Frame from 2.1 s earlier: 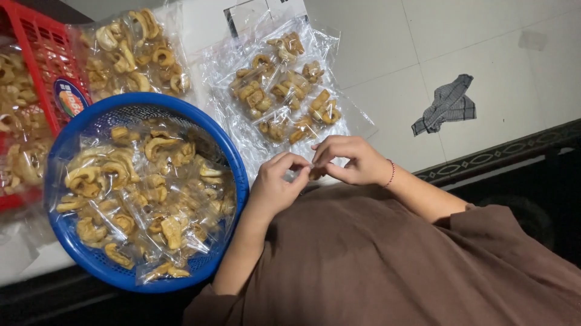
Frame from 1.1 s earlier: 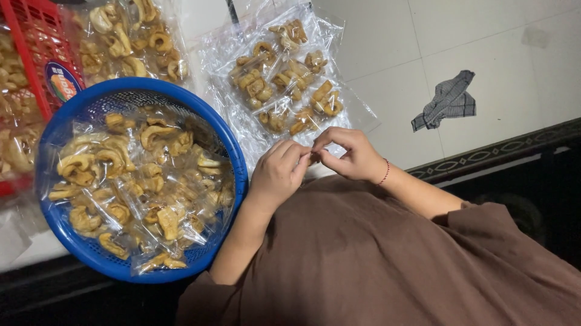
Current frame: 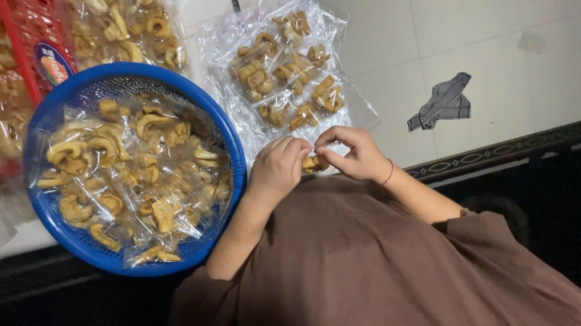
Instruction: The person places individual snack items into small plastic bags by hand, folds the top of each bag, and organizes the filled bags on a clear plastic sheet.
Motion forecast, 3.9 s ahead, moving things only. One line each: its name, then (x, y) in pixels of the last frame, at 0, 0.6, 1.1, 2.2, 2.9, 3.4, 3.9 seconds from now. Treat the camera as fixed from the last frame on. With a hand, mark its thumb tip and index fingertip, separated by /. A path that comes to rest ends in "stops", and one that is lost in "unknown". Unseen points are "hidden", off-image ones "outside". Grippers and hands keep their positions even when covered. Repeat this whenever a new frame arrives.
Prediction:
small clear packet of curled snacks: (312, 162) (322, 170) (317, 164) (319, 165) (317, 173) (315, 179) (316, 171)
left hand: (309, 149)/(308, 150) (320, 162)/(317, 161) (310, 155)/(306, 156) (310, 155)/(312, 155) (312, 162)/(312, 163) (311, 167)/(311, 163) (303, 161)/(309, 160)
right hand: (318, 149)/(316, 147) (324, 153)/(321, 157) (316, 147)/(316, 151) (317, 146)/(326, 129) (316, 158)/(319, 155) (316, 160)/(314, 167) (316, 159)/(314, 150)

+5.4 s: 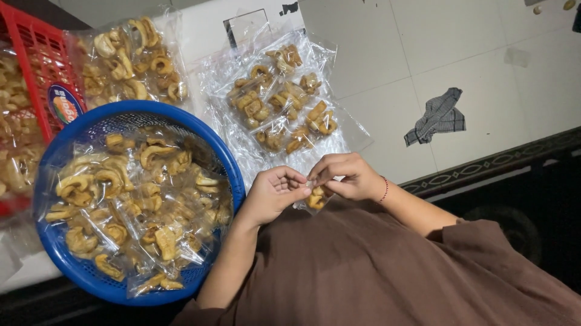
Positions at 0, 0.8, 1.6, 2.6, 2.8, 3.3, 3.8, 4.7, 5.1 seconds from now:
small clear packet of curled snacks: (315, 197) (387, 163) (284, 108) (270, 83) (278, 83) stops
small clear packet with long curved snack: (159, 155) (159, 155) (159, 155) (159, 155) (159, 155) (147, 140) (188, 132) (308, 157) (315, 157)
left hand: (310, 191)/(305, 180) (324, 185)/(317, 154) (299, 163)/(299, 171) (303, 163)/(301, 171) (308, 168)/(299, 151) (183, 161)/(176, 154) (165, 144)/(163, 136) (295, 157)/(292, 133) (302, 150)/(304, 151)
right hand: (317, 179)/(314, 186) (396, 148)/(390, 141) (277, 115)/(290, 87) (265, 116)/(272, 86) (270, 128)/(273, 96) (329, 161)/(324, 148) (340, 124)/(336, 122) (306, 149)/(301, 145) (313, 152)/(312, 129)

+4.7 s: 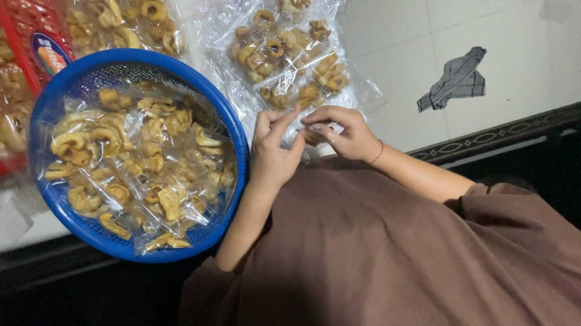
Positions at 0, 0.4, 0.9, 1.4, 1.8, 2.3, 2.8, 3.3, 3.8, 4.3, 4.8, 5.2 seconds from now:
small clear packet with long curved snack: (314, 135) (323, 135) (315, 122) (314, 131) (316, 136) (319, 140) (317, 142) (320, 147) (317, 150) (321, 145) (321, 146) (318, 150)
left hand: (300, 133)/(297, 106) (308, 126)/(310, 127) (304, 126)/(306, 118) (302, 134)/(309, 133) (305, 133)/(306, 128) (306, 137)/(310, 136) (309, 138)/(310, 135) (317, 148)/(316, 145) (308, 136)/(312, 136) (312, 139)/(317, 137) (318, 145)/(317, 143) (311, 139)/(314, 139)
right hand: (313, 125)/(307, 121) (321, 128)/(320, 103) (325, 121)/(323, 114) (331, 127)/(328, 130) (327, 128)/(325, 124) (329, 131)/(328, 133) (322, 139)/(323, 133) (326, 135)/(324, 139) (324, 135)/(322, 131) (326, 135)/(323, 126) (326, 136)/(324, 140) (323, 138)/(319, 134)

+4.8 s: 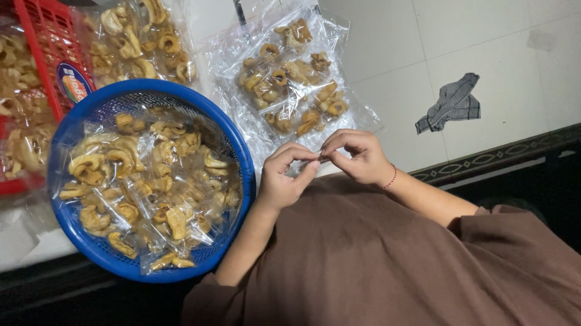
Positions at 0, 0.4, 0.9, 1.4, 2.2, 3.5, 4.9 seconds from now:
small clear packet with long curved snack: (320, 160) (318, 165) (314, 169) (325, 175) (319, 174) (311, 169) (319, 175)
left hand: (318, 160)/(317, 158) (311, 154)/(314, 154) (315, 167)/(314, 162) (314, 164)/(317, 165) (316, 163)/(315, 166) (310, 159)/(306, 160) (314, 165)/(311, 168)
right hand: (326, 151)/(323, 155) (322, 154)/(319, 149) (323, 159)/(319, 167) (323, 159)/(325, 161) (323, 162)/(324, 164) (316, 155)/(317, 159) (320, 159)/(323, 162)

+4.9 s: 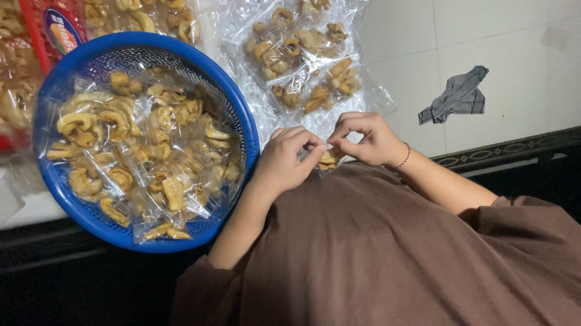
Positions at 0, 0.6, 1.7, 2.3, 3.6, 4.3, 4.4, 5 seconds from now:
small clear packet with long curved snack: (327, 158) (321, 159) (346, 142) (272, 86) (285, 86) stops
small clear packet of pale snacks: (218, 136) (218, 136) (218, 136) (218, 136) (218, 136) (216, 123) (268, 133) (325, 145)
left hand: (323, 147)/(319, 149) (314, 152)/(311, 154) (316, 135)/(322, 129) (306, 142)/(306, 151) (324, 123)/(314, 95) (212, 123)/(218, 118) (263, 136)/(270, 125) (319, 134)/(321, 128)
right hand: (329, 141)/(332, 144) (322, 143)/(324, 146) (361, 140)/(359, 121) (280, 84)/(281, 55) (325, 142)/(321, 111) (325, 148)/(319, 138) (315, 152)/(312, 130) (328, 135)/(332, 137)

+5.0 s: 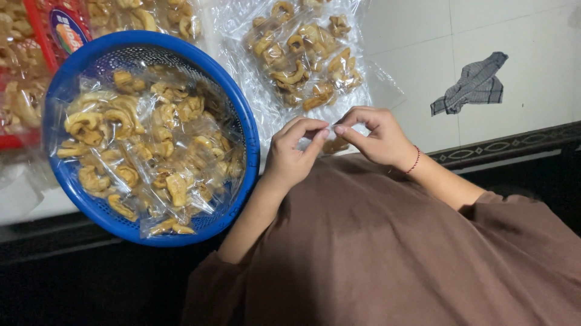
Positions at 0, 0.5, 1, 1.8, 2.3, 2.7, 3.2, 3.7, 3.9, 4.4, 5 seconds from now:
small clear packet of pale snacks: (333, 141) (327, 145) (335, 138) (335, 144) (339, 147) (337, 153) (334, 156) (339, 151) (334, 150) (340, 154) (342, 166)
left hand: (326, 130)/(328, 125) (316, 132)/(322, 126) (331, 134)/(328, 118) (326, 139)/(327, 132) (326, 139)/(328, 138) (327, 142)/(325, 140) (327, 139)/(327, 137) (331, 137)/(334, 135) (323, 140)/(327, 140) (333, 144)/(330, 140) (325, 142)/(327, 142)
right hand: (336, 130)/(340, 132) (337, 129)/(332, 129) (342, 132)/(344, 109) (343, 137)/(343, 130) (348, 130)/(344, 133) (341, 144)/(346, 140) (341, 132)/(339, 131) (341, 139)/(350, 131) (334, 142)/(334, 137) (340, 139)/(338, 141) (335, 139)/(339, 145)

